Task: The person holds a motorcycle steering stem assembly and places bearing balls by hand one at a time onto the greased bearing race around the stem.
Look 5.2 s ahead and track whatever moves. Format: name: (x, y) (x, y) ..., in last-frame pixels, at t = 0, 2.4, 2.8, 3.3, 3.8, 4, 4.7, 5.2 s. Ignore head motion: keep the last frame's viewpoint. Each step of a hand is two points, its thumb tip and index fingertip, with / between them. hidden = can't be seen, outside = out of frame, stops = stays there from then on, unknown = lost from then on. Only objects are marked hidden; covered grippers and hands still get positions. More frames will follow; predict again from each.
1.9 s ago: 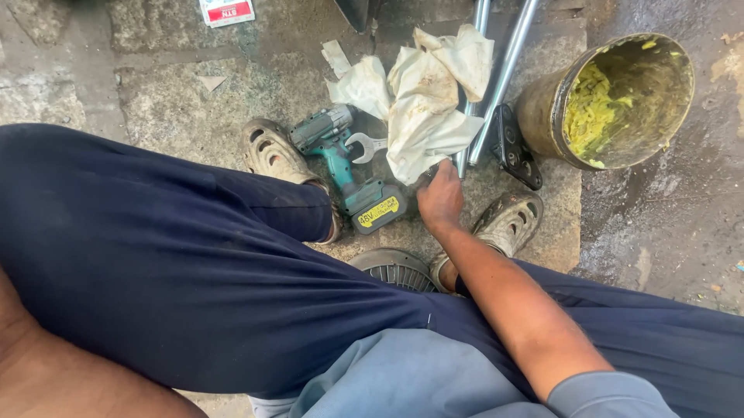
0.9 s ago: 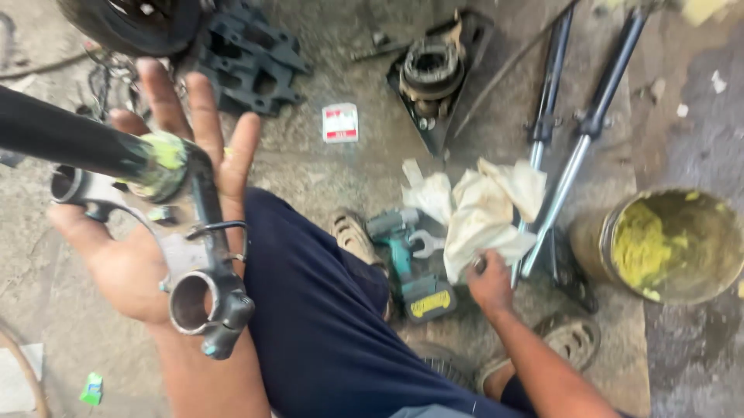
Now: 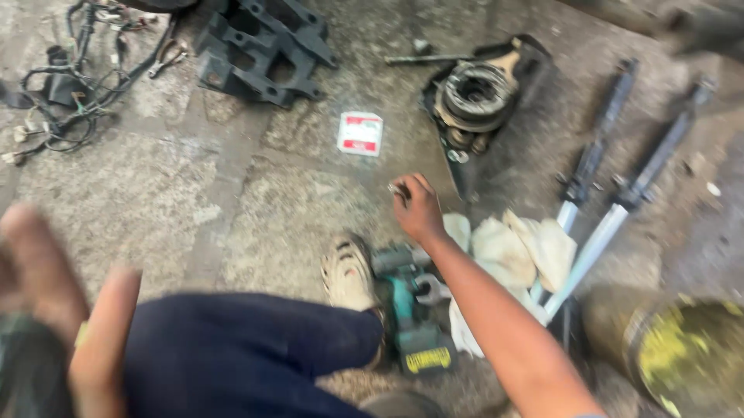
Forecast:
steering stem assembly: (29, 369) hidden (24, 353) (25, 357) (31, 345) (30, 345) (37, 312) (38, 297)
red and white packet: (360, 134) (380, 197) (379, 204) stops
right hand: (398, 195)/(398, 185) (389, 209)/(391, 193) (388, 199)/(386, 182) (389, 199)/(387, 184) (390, 199)/(390, 187) (391, 195)/(397, 183) (383, 215)/(383, 211) (380, 214)/(378, 210)

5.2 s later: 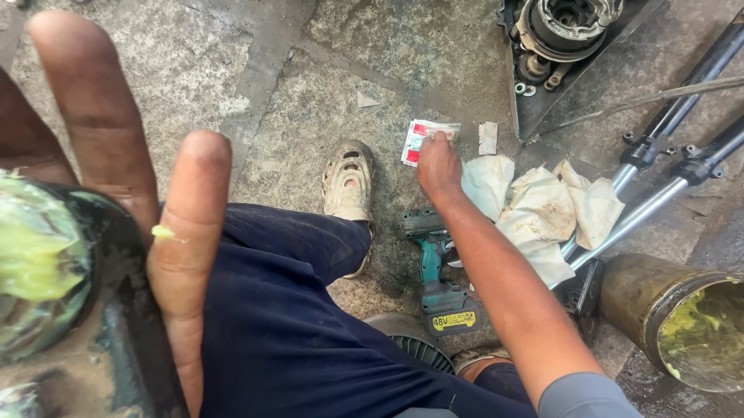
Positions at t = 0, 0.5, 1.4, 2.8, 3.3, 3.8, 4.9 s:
steering stem assembly: (58, 279) (76, 273) (601, 381) (587, 324) (422, 231) (340, 108) (561, 195)
left hand: outside/(49, 112) outside/(91, 110) (453, 284)/(629, 332) (465, 248)/(614, 282) (285, 190)/(455, 143) outside (508, 80)/(620, 150)
right hand: (428, 154)/(427, 149) (434, 154)/(431, 146) outside outside (493, 183)/(495, 176) (492, 186)/(497, 183) (494, 299)/(497, 290)

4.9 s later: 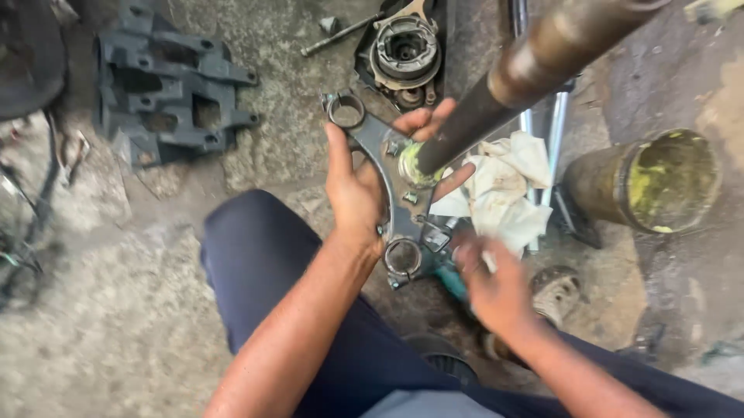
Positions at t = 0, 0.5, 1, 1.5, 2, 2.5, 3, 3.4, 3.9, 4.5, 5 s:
steering stem assembly: (418, 166) (437, 213) (435, 215) (440, 226) (438, 228) (452, 265) (458, 265) (441, 251) (433, 248) (447, 242) (446, 247)
left hand: (323, 124)/(426, 112) (350, 176)/(447, 160) (351, 179)/(442, 171) (365, 198)/(440, 186) (366, 197)/(437, 188) (391, 191)/(476, 226) (390, 191)/(481, 225) (365, 183)/(473, 202) (366, 180)/(458, 189) (376, 180)/(472, 204) (377, 185)/(466, 212)
right hand: (461, 262)/(462, 253) (511, 272)/(472, 194) (470, 325)/(447, 241) (427, 296)/(443, 221) (515, 339)/(490, 270) (622, 227)/(487, 246) (634, 280)/(515, 239) (587, 345)/(457, 244) (532, 323)/(460, 231) (511, 358)/(467, 266) (465, 351)/(430, 257)

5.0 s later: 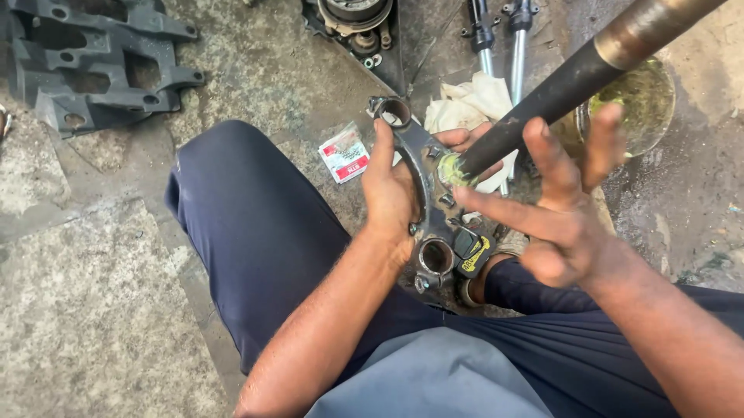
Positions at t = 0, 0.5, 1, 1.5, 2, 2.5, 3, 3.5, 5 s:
steering stem assembly: (453, 172) (453, 169) (456, 166) (451, 167) (455, 170) (448, 163) (440, 169) (432, 165) (478, 104)
left hand: (374, 118)/(468, 133) (370, 119)/(465, 130) (369, 118)/(468, 130) (366, 121)/(464, 129) (371, 121)/(463, 133) (361, 119)/(459, 119) (351, 121)/(449, 121) (348, 117)/(445, 113) (369, 113)/(430, 81)
right hand: (491, 256)/(440, 179) (544, 234)/(494, 170) (504, 238)/(460, 176) (497, 253)/(451, 184) (570, 235)/(494, 181) (525, 240)/(493, 146) (511, 230)/(481, 132) (495, 252)/(466, 157) (517, 170)/(570, 99)

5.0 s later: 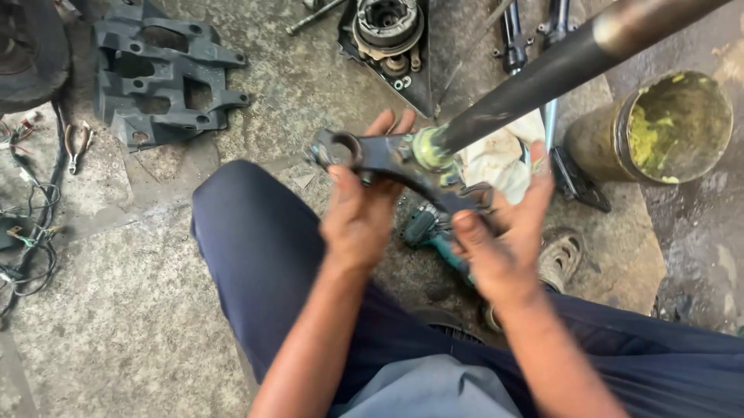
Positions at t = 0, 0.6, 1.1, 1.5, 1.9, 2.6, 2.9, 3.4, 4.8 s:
steering stem assembly: (430, 151) (314, 157) (265, 129) (276, 123) (281, 123) (292, 125) (291, 126) (289, 129) (293, 116)
stained white rag: (502, 157) (502, 157) (502, 157) (476, 161) (470, 157) (452, 151) (418, 152) (353, 137) (353, 137)
left hand: (315, 157)/(388, 123) (320, 204)/(314, 189) (298, 159)/(287, 153) (308, 156)/(299, 152) (313, 155)/(303, 153) (322, 151)/(311, 149) (321, 152)/(311, 150) (320, 155)/(310, 152) (324, 152)/(319, 151)
right hand: (461, 221)/(535, 148) (406, 137)/(409, 115) (409, 192)/(396, 173) (463, 206)/(516, 186) (491, 202)/(499, 197) (506, 183)/(523, 185) (504, 178)/(508, 164) (479, 184)/(532, 158) (388, 174)/(399, 149)

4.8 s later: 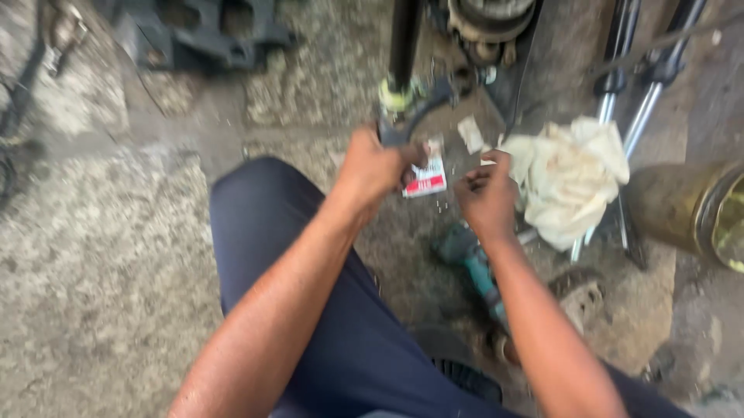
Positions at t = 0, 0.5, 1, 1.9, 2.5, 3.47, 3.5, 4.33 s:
steering stem assembly: (400, 95) (427, 114) (436, 115) (430, 111) (420, 107) (439, 118) stops
left hand: (425, 147)/(416, 142) (445, 173)/(432, 152) (454, 174)/(438, 155) (450, 166)/(435, 151) (445, 157)/(424, 142) (455, 177)/(441, 160) stops
right hand: (462, 179)/(484, 156) (443, 124)/(484, 81) (466, 122)/(516, 73) (505, 169)/(508, 165) (449, 207)/(450, 201) (473, 114)/(491, 79) (472, 114)/(490, 78) (475, 117)/(508, 77)

